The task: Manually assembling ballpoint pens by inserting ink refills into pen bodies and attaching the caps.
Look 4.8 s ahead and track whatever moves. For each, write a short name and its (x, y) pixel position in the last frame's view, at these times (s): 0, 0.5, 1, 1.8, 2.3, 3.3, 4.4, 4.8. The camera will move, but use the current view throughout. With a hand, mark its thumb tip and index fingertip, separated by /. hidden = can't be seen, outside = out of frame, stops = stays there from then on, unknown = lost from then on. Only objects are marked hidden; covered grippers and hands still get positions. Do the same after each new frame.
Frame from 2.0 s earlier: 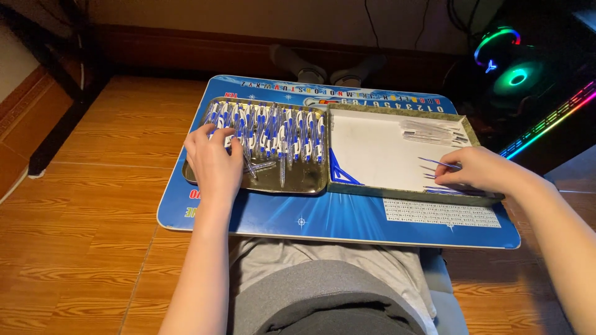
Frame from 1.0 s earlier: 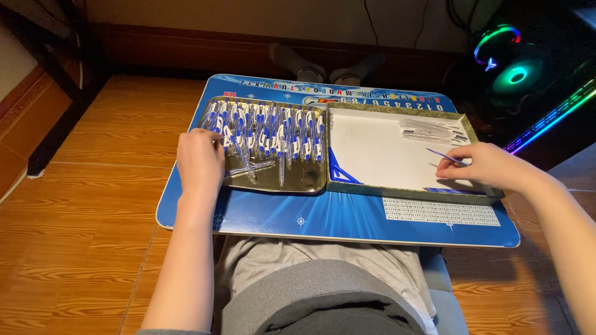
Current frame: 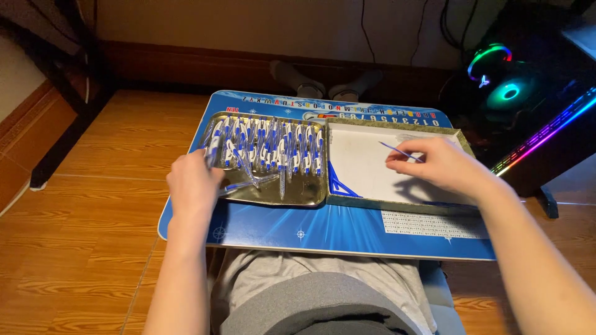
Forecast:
blue ink refill: (402, 153) (356, 135) (339, 146) (352, 160) (362, 142) (362, 160) (359, 158) (389, 133)
clear pen with white clip: (212, 149) (330, 163) (320, 181) (311, 166) (321, 176) (317, 189) (334, 182) (351, 143)
blue pen plunger: hidden (343, 125) (322, 134) hidden hidden (346, 171) hidden hidden
left hand: (213, 172)/(205, 165) (320, 186)/(326, 159) (311, 160)/(327, 160) (301, 155)/(301, 151) (322, 161)/(314, 152) (325, 171)/(331, 171) (306, 167)/(305, 152) (318, 168)/(318, 163)
right hand: (390, 165)/(389, 167) (340, 142)/(334, 141) (326, 152)/(322, 152) (328, 152)/(317, 157) (362, 134)/(340, 138) (350, 170)/(350, 162) (345, 167)/(342, 172) (375, 133)/(341, 133)

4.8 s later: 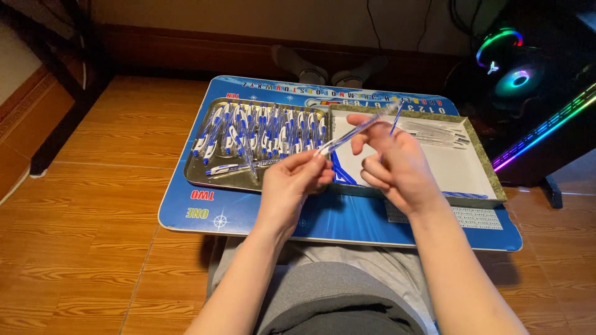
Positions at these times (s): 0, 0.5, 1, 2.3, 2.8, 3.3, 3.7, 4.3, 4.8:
blue ink refill: (396, 121) (517, 22) (430, 135) hidden hidden hidden (359, 123) (378, 103) (369, 134)
clear pen with white clip: (356, 131) hidden (435, 141) (437, 160) stops
blue ink refill: hidden (354, 134) (357, 137) (357, 140) (348, 138) (331, 135) (332, 138) stops
left hand: (321, 157)/(321, 152) (337, 169)/(343, 165) (339, 170)/(346, 168) (339, 171)/(344, 169) (336, 171)/(343, 169) (329, 168)/(336, 166) (332, 170)/(336, 167) (330, 174)/(334, 174) (331, 175)/(334, 174)
right hand: (381, 121)/(345, 121) (453, 37)/(439, 38) (424, 137)/(422, 129) unknown

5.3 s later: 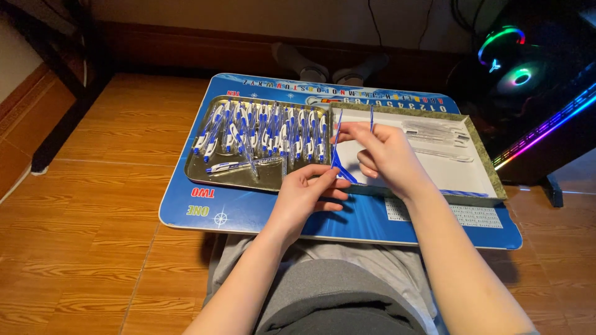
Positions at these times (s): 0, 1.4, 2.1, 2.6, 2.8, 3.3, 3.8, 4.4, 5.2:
blue ink refill: (372, 121) (452, 171) (456, 154) (451, 151) (442, 114) (409, 114) (400, 125) (401, 153) (415, 136)
blue ink refill: (336, 139) (446, 192) hidden hidden hidden hidden hidden hidden hidden
clear pen with white clip: hidden hidden (218, 123) (210, 123) (258, 107) (339, 147) (351, 182) (353, 165) (339, 169)
left hand: (337, 170)/(340, 171) (267, 145)/(279, 141) (222, 140)/(224, 136) (211, 135)/(210, 126) (253, 124)/(254, 106) (340, 151)/(336, 141) (352, 162)/(365, 161) (345, 156)/(342, 147) (350, 156)/(341, 144)
right hand: (353, 130)/(339, 129) (444, 190)/(444, 194) (442, 165)/(441, 169) (438, 158)/(432, 161) (428, 129)/(413, 141) (392, 123)/(370, 131) (388, 127)/(376, 141) (371, 138)/(355, 149) (382, 135)/(363, 123)

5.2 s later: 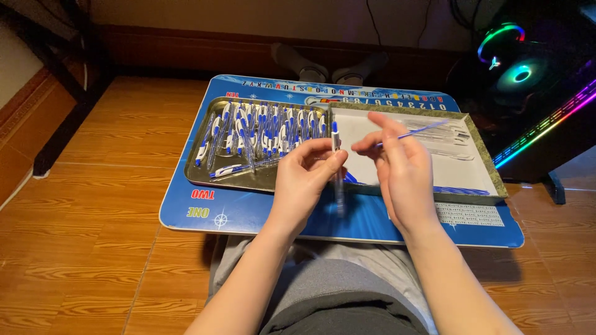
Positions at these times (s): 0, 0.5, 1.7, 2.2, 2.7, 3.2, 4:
blue ink refill: (413, 133) (418, 105) (349, 147) (384, 120) (474, 37) (440, 122) (433, 142)
clear pen with white clip: (337, 167) (347, 165) (336, 178) (354, 126) (428, 56) (434, 122) (431, 149)
blue pen plunger: (335, 128) (372, 130) (341, 165) hidden hidden hidden hidden
left hand: (347, 154)/(338, 142) (347, 160)/(351, 157) (317, 154)/(315, 140) (312, 149)/(315, 144) (341, 166)/(349, 164) (337, 165)/(345, 163) (334, 163)/(343, 162)
right hand: (379, 134)/(361, 122) (386, 117)/(370, 118) (345, 157)/(344, 165) (361, 127)/(343, 123) (426, 60)/(413, 59) (431, 126)/(430, 117) (427, 145)/(436, 147)

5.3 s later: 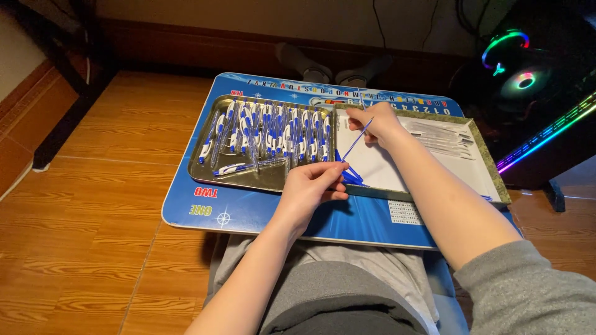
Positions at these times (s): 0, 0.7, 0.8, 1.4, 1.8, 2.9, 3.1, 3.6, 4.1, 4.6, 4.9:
blue ink refill: (362, 102) (364, 103) (363, 103) (357, 107) (350, 99) (359, 114) (386, 117) (388, 150) (374, 152) (443, 171) (458, 172)
blue ink refill: (358, 140) (356, 139) (357, 139) (356, 141) (351, 138) (340, 131) (362, 133) (385, 181) (384, 169) (446, 181) (458, 191)
right hand: (349, 115)/(351, 126) (359, 115)/(352, 123) (358, 116)/(352, 123) (349, 124)/(352, 129) (339, 116)/(344, 119) (344, 122)/(332, 120) (364, 128)/(356, 119) (380, 162)/(380, 163) (374, 174)/(386, 173) (453, 189)/(451, 185) (465, 191)/(457, 194)

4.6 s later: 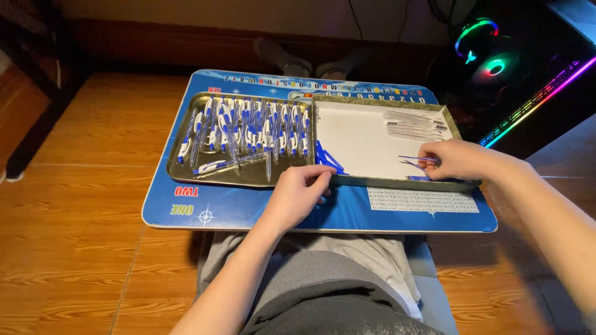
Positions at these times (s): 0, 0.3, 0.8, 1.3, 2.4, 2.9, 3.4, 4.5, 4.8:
blue ink refill: (418, 158) (432, 158) (426, 119) (357, 108) hidden hidden (448, 5) (367, 118) (421, 93)
blue ink refill: (421, 167) (431, 176) (434, 178) (434, 178) (434, 178) (434, 178) (434, 178) (434, 178) hidden
clear pen with white clip: hidden hidden hidden (208, 116) (260, 112) (272, 110) (310, 131) (326, 150) (334, 149)
blue pen plunger: hidden hidden hidden hidden (269, 88) (279, 88) (290, 88) (336, 112) (363, 110)
left hand: (327, 175)/(336, 172) (328, 173)/(339, 172) (250, 142)/(251, 136) (227, 143)/(221, 131) (261, 117)/(263, 106) (271, 115)/(271, 107) (304, 116)/(311, 115) (337, 140)/(330, 133) (338, 147)/(338, 144)
right hand: (428, 174)/(426, 171) (438, 176)/(431, 179) (413, 134)/(408, 140) (356, 118)/(342, 129) unknown

